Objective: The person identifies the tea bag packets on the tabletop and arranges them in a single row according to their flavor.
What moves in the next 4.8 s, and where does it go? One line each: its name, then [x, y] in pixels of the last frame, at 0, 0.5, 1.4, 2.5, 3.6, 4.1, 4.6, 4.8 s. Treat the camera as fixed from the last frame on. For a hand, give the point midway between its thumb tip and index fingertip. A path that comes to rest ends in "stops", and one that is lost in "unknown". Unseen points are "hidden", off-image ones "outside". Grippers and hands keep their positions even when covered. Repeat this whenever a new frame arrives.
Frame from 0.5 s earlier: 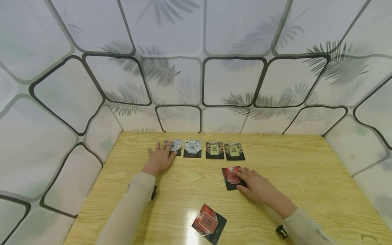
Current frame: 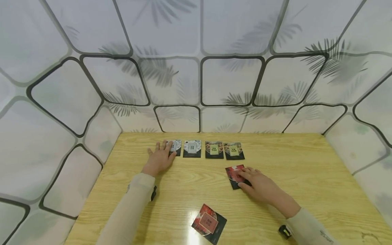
red and black tea bag packet: [237, 176] [244, 174] [255, 168] [257, 157] [256, 153] stops
right hand: [237, 177] [243, 176] [253, 170] [255, 157] [253, 153] unknown

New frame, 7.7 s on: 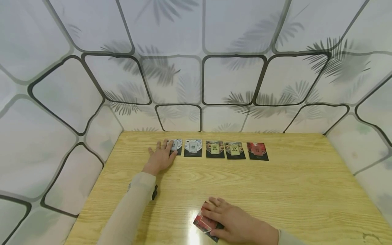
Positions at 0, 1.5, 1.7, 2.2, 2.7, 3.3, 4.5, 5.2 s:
red and black tea bag packet: [210, 221] [230, 196] [233, 194] [244, 187] [254, 181] [264, 179] [283, 172] [284, 167]
right hand: [204, 221] [226, 192] [229, 190] [240, 184] [250, 179] [260, 177] [278, 170] [280, 164]

